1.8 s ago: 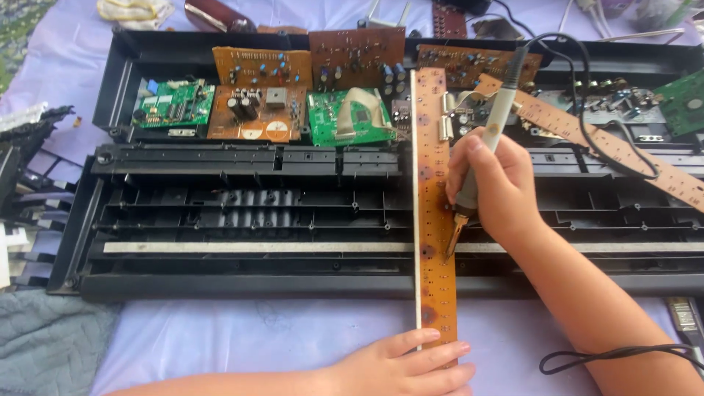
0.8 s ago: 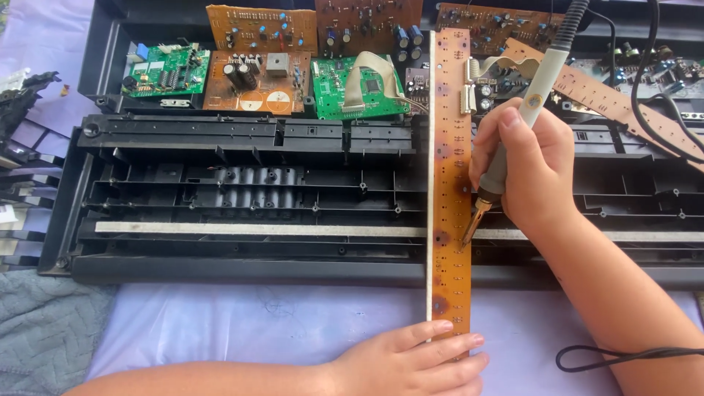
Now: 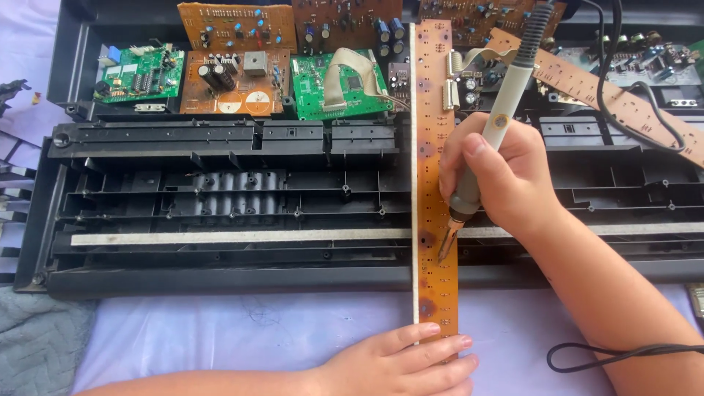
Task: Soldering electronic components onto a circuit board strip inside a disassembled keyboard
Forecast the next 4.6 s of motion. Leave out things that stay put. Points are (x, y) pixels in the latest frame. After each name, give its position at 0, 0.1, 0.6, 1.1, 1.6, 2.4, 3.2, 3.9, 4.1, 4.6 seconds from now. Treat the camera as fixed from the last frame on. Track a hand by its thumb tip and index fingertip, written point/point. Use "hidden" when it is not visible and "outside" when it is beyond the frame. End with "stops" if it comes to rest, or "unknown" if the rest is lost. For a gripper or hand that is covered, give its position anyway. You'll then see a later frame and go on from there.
grey and white soldering iron: (493, 139) (495, 140) (496, 142) (491, 147) (493, 147) (486, 162) (483, 157) stops
left hand: (461, 384)/(465, 375) (464, 384)/(470, 368) (455, 386)/(461, 384) (456, 387)/(459, 385) (456, 386)/(460, 384) (459, 383)/(457, 383) outside/(450, 329) outside/(446, 344) outside/(446, 341) (449, 394)/(453, 339)
right hand: (465, 137)/(449, 168) (468, 139)/(448, 164) (472, 144)/(456, 171) (461, 152)/(452, 181) (462, 154)/(457, 181) (453, 179)/(448, 204) (450, 176)/(448, 201) (449, 170)/(449, 199) stops

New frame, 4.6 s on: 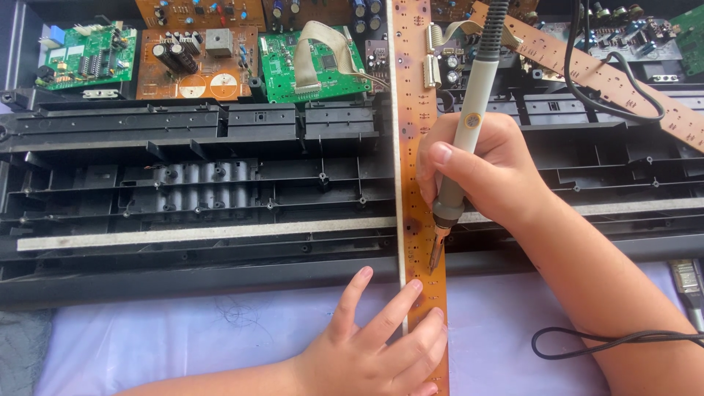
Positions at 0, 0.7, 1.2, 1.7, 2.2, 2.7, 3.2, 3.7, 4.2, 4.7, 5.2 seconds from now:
grey and white soldering iron: (469, 130) (468, 131) (467, 133) (465, 140) (467, 137) (466, 137) (466, 139) (465, 147) (462, 147) (496, 155) (582, 188)
long orange circuit strip with white edge: (417, 201) (417, 203) (418, 204) (419, 207) (421, 208) (421, 210) (418, 209) (422, 213) (425, 211) (424, 220) (427, 213)
left hand: (436, 390)/(438, 330) (437, 388)/(437, 326) (439, 389)/(439, 315) (446, 386)/(438, 318) (447, 382)/(440, 317) (448, 380)/(442, 318) (454, 352)/(443, 346) (452, 347)/(438, 354) (452, 341)/(446, 341) (441, 388)/(435, 361) outside/(429, 361)
right hand: (430, 148)/(431, 181) (428, 149)/(432, 184) (429, 150)/(430, 184) (429, 153)/(434, 187) (429, 154)/(434, 186) (429, 154)/(434, 186) (427, 154)/(431, 190) (429, 156)/(435, 194) (427, 155)/(436, 198) (443, 166)/(453, 206) (559, 170)/(527, 195)

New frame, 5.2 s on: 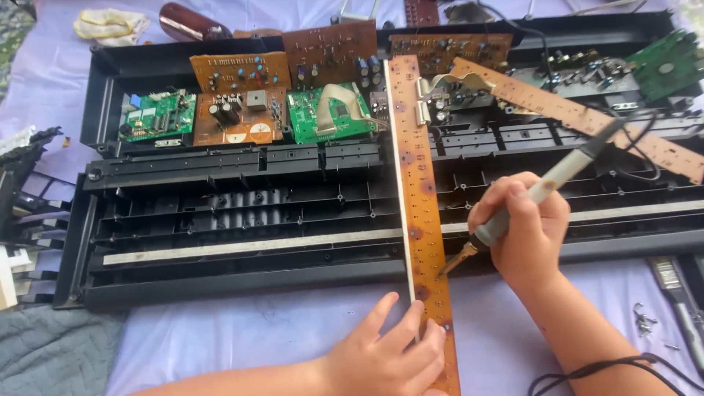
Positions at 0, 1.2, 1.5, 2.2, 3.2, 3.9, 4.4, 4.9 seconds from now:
grey and white soldering iron: (533, 196) (543, 220) (554, 216) (561, 222) (556, 212) (555, 217) (546, 221) (545, 222)
right hand: (515, 184)/(496, 205) (540, 198)/(514, 216) (540, 200)/(516, 216) (538, 211)/(511, 229) (530, 203)/(508, 227) (530, 210)/(506, 230) (518, 217)/(497, 235) (517, 216)/(497, 234)

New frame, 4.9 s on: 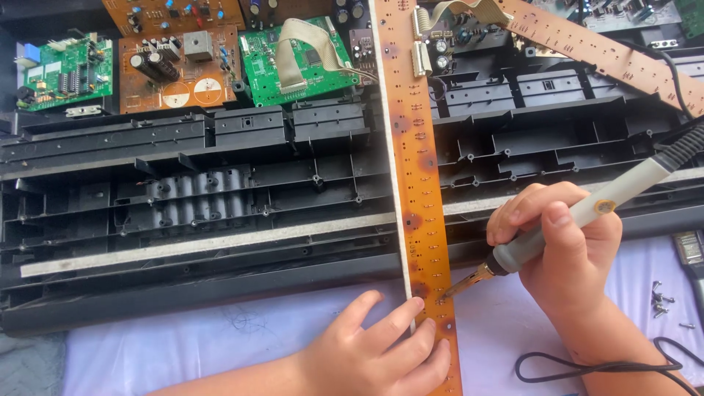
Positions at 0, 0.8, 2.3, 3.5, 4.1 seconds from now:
right hand: (551, 204)/(519, 223) (551, 196)/(519, 217) (521, 209)/(510, 208) stops

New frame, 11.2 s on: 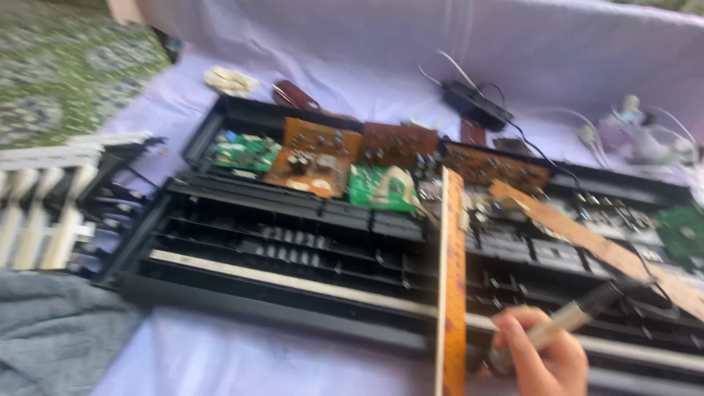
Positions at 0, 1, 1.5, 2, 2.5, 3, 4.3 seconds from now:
grey and white soldering iron: (559, 323) (554, 350) (559, 342) (584, 335) (634, 354) (605, 352) (566, 345)
long orange circuit strip with white edge: hidden hidden hidden (475, 309) (453, 321) (449, 308) (447, 309)
right hand: (505, 321)/(495, 331) (511, 339)/(498, 350) (518, 329)/(505, 354) (545, 320)/(527, 330) (615, 346)/(584, 318) (580, 345)/(544, 336) (547, 335)/(514, 339)

